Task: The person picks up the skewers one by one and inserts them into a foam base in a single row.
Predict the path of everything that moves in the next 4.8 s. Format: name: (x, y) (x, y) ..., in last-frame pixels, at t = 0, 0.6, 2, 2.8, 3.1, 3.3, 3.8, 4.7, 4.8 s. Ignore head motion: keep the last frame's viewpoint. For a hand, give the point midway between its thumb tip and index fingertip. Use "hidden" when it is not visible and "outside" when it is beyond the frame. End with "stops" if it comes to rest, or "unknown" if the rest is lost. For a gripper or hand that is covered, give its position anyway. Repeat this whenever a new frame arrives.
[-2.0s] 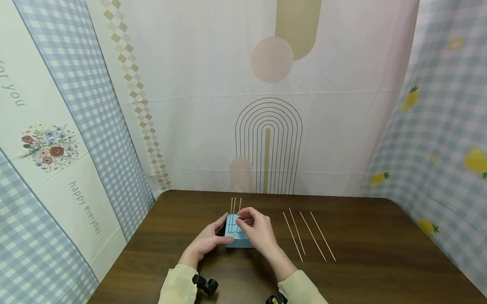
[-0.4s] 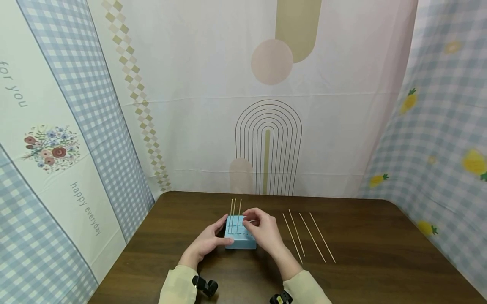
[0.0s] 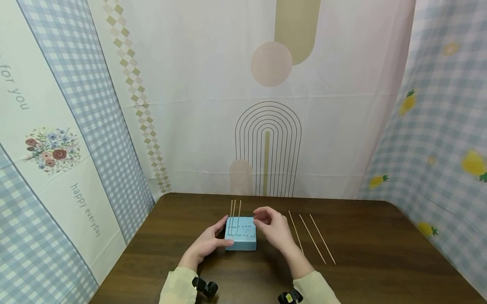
right hand: (256, 217) (273, 218) (319, 223) (323, 232) stops

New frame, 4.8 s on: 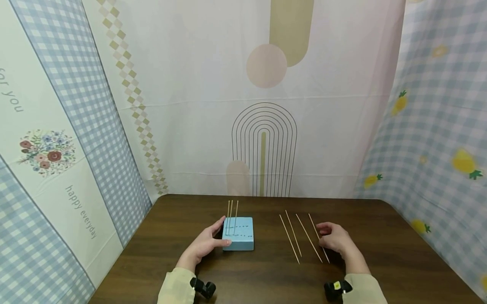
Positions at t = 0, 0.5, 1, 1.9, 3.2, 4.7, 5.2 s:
thin wooden skewer: (319, 237) (321, 238) (321, 235) (263, 201) (243, 212) (240, 218) (240, 219)
right hand: (320, 234) (321, 231) (322, 225) (258, 207) (241, 211) (239, 218) (239, 220)

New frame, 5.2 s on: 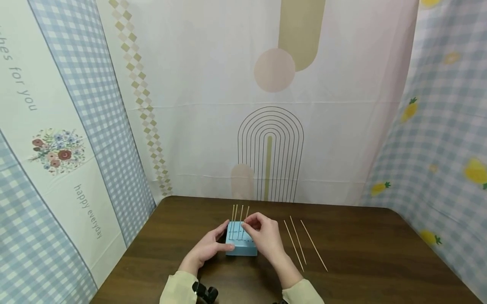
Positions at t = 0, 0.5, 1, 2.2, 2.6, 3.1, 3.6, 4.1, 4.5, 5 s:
right hand: (245, 224) (245, 225) (243, 224) (252, 215) (260, 214) (275, 218) (288, 227) (309, 232) (316, 237) (314, 241)

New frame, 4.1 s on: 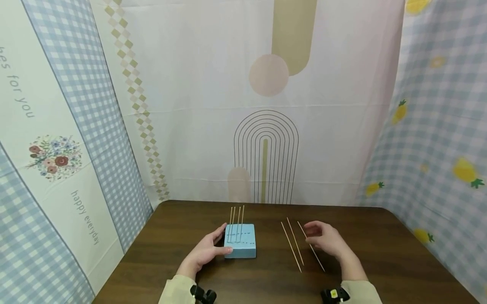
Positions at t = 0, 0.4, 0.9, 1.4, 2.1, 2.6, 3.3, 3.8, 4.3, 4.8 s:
thin wooden skewer: (311, 246) (311, 246) (311, 246) (312, 246) (311, 247) (309, 245) (296, 237) (270, 232) (265, 207) (265, 201)
right hand: (306, 234) (313, 238) (311, 242) (311, 243) (311, 242) (310, 239) (296, 230) (270, 226) (262, 212) (261, 207)

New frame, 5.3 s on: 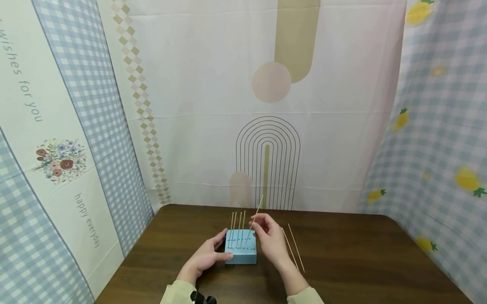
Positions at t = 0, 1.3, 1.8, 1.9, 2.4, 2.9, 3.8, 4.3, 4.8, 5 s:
thin wooden skewer: (255, 218) (248, 223) (249, 226) (249, 226) (247, 227) stops
right hand: (253, 221) (248, 226) (248, 227) (248, 228) (247, 232) (247, 235) (246, 235) (246, 235) (247, 241) (247, 242)

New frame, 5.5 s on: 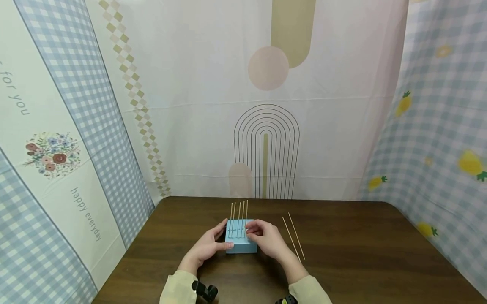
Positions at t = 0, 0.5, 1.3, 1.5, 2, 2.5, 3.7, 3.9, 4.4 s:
right hand: (248, 232) (249, 232) (248, 232) (248, 232) (248, 232) (248, 231) (295, 218) (304, 224) (300, 229)

